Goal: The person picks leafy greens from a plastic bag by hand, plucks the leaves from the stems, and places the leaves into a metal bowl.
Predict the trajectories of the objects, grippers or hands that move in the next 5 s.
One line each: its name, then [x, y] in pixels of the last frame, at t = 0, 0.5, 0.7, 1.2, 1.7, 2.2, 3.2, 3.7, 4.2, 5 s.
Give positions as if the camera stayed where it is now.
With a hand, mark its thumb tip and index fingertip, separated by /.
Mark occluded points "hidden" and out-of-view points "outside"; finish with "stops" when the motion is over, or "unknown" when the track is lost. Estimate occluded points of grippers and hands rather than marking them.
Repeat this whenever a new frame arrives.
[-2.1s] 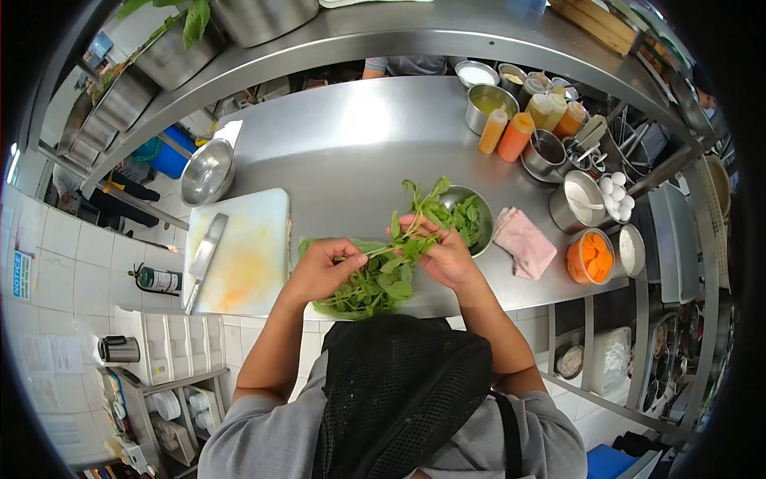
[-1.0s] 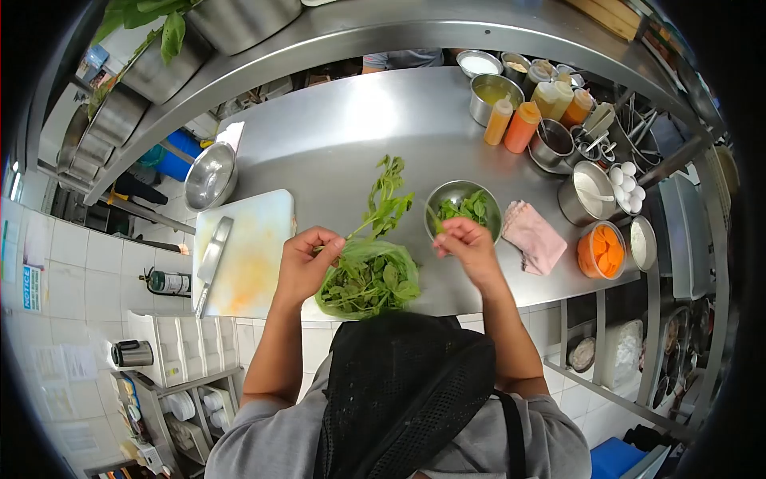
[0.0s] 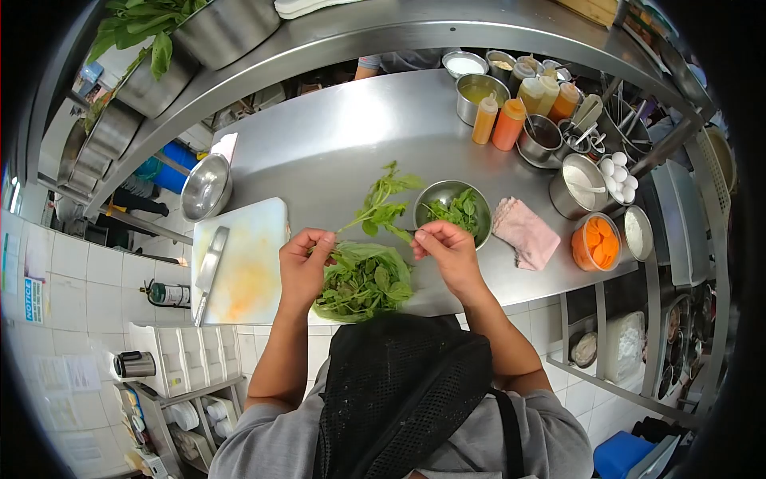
leafy basil sprig: [379, 206] [350, 193] [353, 198] [394, 230] [391, 216] [382, 215] [386, 235] [397, 241] [402, 233] [393, 248]
left hand: [330, 232]/[333, 237] [316, 229]/[322, 234] [330, 235]/[335, 241] [358, 253]/[354, 256] [351, 244]/[348, 246] [341, 244]/[336, 243] [349, 260]/[351, 256] [360, 258]/[362, 259] [360, 256]/[361, 258] [379, 260]/[379, 255]
right hand: [420, 232]/[417, 232] [445, 236]/[449, 228] [425, 247]/[426, 237] [404, 250]/[408, 237] [399, 242]/[401, 236] [447, 217]/[445, 213] [409, 237]/[410, 230] [418, 238]/[421, 233] [463, 201]/[458, 202] [398, 252]/[398, 244]

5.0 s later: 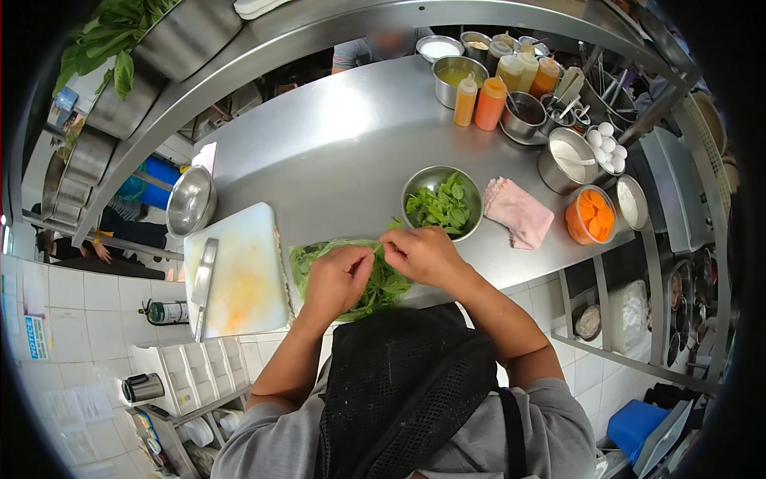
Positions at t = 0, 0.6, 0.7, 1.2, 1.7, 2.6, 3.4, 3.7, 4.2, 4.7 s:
leafy basil sprig: [383, 242] [392, 221] [396, 224] [403, 231] [414, 225] [385, 219] [352, 199] [326, 196] [334, 224] [325, 247]
left hand: [370, 256]/[369, 251] [350, 243]/[350, 237] [349, 242]/[350, 235] [355, 247]/[357, 242] [366, 244]/[368, 244] [361, 238]/[363, 238] [328, 235]/[331, 238] [315, 241]/[319, 246] [314, 254]/[319, 258] [306, 269]/[310, 270]
right hand: [389, 245]/[387, 237] [438, 196]/[436, 181] [430, 207]/[423, 189] [424, 220]/[420, 215] [457, 186]/[456, 181] [375, 261]/[380, 255] [438, 205]/[442, 195] [408, 263]/[403, 233] [411, 264]/[414, 254] [437, 211]/[447, 202]

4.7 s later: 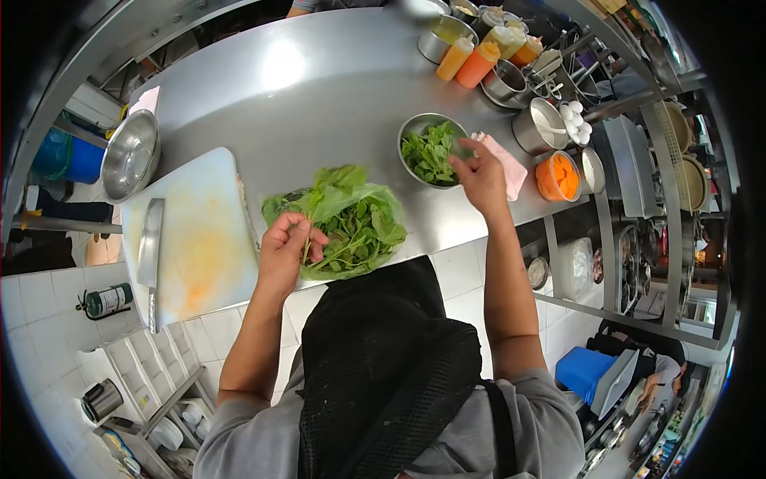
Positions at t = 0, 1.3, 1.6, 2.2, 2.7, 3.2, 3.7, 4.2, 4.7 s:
leafy basil sprig: [329, 192] [460, 177] [471, 174] [462, 179] [463, 178] [456, 177] [458, 198] [391, 282] [185, 277]
left hand: [305, 219]/[310, 221] [453, 181]/[446, 184] [463, 174]/[461, 178] [471, 179]/[469, 183] [453, 185]/[452, 191] [447, 186]/[447, 192] [452, 207]/[450, 212] [368, 274]/[373, 271] [179, 306]/[185, 305]
right hand: [451, 157]/[458, 149] [509, 119]/[504, 123] [481, 171]/[481, 161] [459, 179]/[453, 170] [476, 166]/[470, 164] [484, 143]/[475, 126] [468, 190]/[464, 188] [407, 195]/[399, 208] [298, 226]/[295, 228]

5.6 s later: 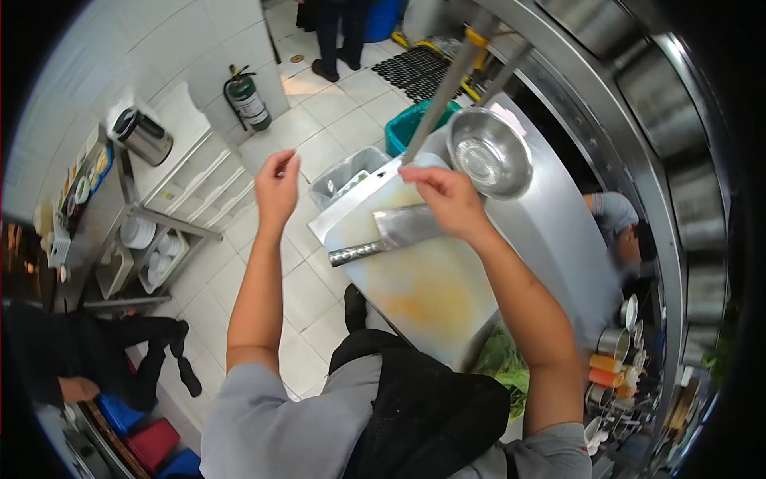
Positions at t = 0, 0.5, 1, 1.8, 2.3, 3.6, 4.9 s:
leafy basil sprig: hidden hidden hidden [567, 417] hidden [560, 380] [566, 383]
green plastic bag of greens: [503, 365] [503, 365] [505, 386] [553, 427] [518, 396] stops
left hand: [297, 155]/[294, 150] [482, 325]/[486, 318] [525, 387]/[538, 379] [565, 413]/[569, 407] [538, 372]/[531, 374] [527, 416]/[533, 416] [543, 413]/[540, 412]
right hand: [419, 182]/[406, 176] [536, 374]/[536, 369] [520, 411]/[529, 400] [565, 427]/[569, 419] [529, 418]/[528, 416] [567, 433]/[568, 427] [550, 423]/[552, 420]

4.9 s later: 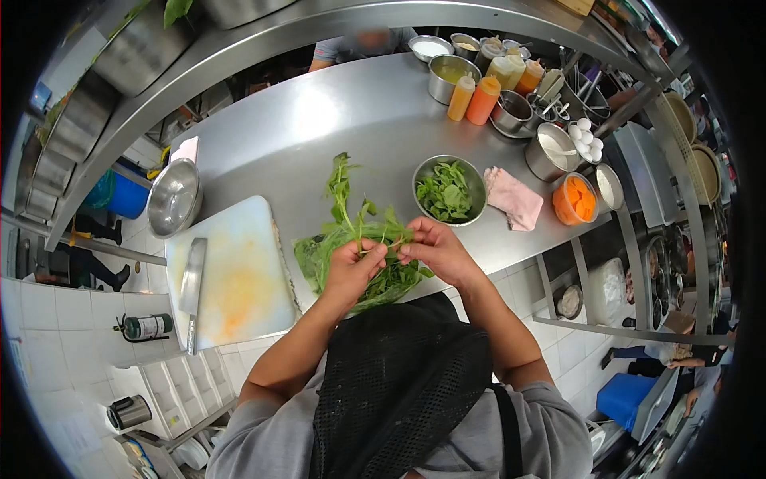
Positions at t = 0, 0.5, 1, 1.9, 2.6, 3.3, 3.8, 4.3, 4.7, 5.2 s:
leafy basil sprig: [345, 204] [361, 210] [348, 206] [370, 209] [371, 208] [376, 207] [381, 210] [392, 225] [384, 214] [387, 227]
left hand: [382, 245]/[383, 246] [385, 259]/[383, 262] [381, 252]/[380, 254] [383, 260]/[382, 264] [379, 259]/[378, 264] [378, 256]/[376, 263] [365, 249]/[358, 254] [373, 259]/[367, 260] stops
right hand: [406, 239]/[404, 233] [401, 259]/[403, 260] [401, 236]/[403, 231] [403, 258]/[401, 253] [442, 182]/[447, 168] [391, 244]/[390, 238] [398, 234]/[396, 227] [391, 248]/[391, 238] [438, 188]/[437, 175] [404, 224]/[397, 213]

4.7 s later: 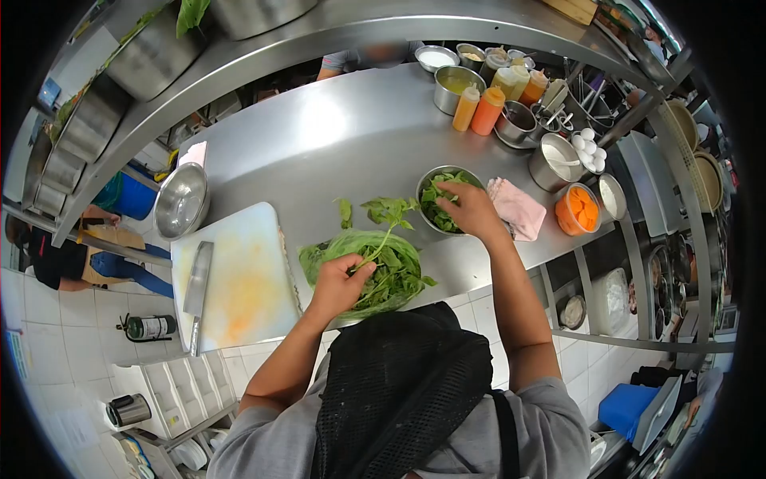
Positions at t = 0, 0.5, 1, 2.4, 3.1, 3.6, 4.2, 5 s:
leafy basil sprig: [388, 223] [390, 236] [406, 243] [372, 216] [403, 239] [410, 234] [374, 226] [391, 236]
left hand: [372, 263]/[367, 266] [371, 267]/[366, 270] [381, 267]/[374, 273] [374, 268]/[374, 277] [377, 277]/[370, 280] [382, 278]/[377, 287] [367, 275]/[365, 286] [372, 271]/[371, 281]
right hand: [441, 198]/[440, 185] [407, 233]/[400, 222] [422, 217]/[419, 213] [432, 201]/[431, 199] [430, 227]/[425, 215] [443, 205]/[440, 206] [416, 198]/[412, 175] [411, 219]/[410, 217]

